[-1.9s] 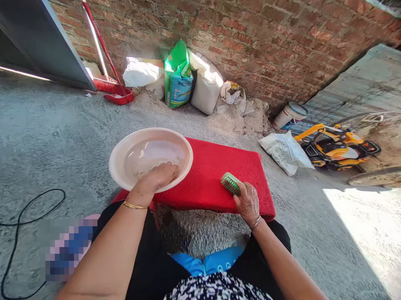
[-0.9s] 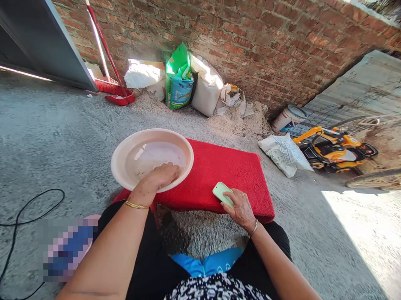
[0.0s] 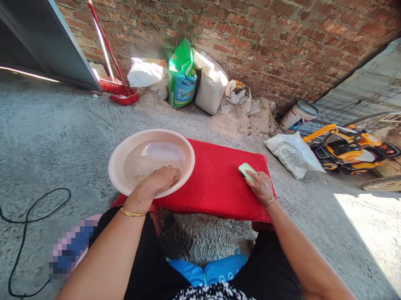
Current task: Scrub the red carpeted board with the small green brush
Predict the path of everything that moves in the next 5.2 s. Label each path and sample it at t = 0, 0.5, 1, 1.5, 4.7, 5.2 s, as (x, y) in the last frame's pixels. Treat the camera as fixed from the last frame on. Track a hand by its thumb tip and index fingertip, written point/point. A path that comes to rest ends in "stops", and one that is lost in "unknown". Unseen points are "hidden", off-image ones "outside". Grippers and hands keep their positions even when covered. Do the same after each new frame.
small green scrub brush: (248, 172) (262, 167) (246, 173) (250, 172) (230, 195) (274, 209)
right hand: (246, 178)/(246, 171) (257, 169)/(262, 166) (239, 176)/(245, 171) (244, 175)/(251, 172) (231, 194)/(228, 190) (271, 207)/(272, 203)

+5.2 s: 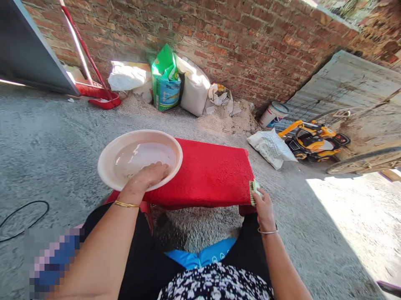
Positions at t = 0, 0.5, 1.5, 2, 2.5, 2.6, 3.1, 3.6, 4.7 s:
small green scrub brush: (254, 193) (232, 195) (226, 186) (240, 180) (244, 180) (237, 177) (241, 177) (228, 178) (219, 171)
right hand: (251, 191)/(252, 189) (228, 201)/(231, 193) (220, 193)/(225, 185) (233, 183)/(239, 179) (236, 181)/(241, 180) (229, 181)/(235, 178) (233, 180)/(238, 177) (222, 182)/(226, 177) (214, 177)/(217, 171)

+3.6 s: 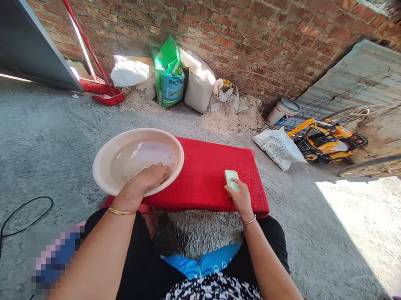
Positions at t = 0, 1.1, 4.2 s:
small green scrub brush: (232, 181) (222, 173) (233, 185)
right hand: (226, 186)/(230, 180) (217, 180)/(221, 173) (226, 190)/(231, 186)

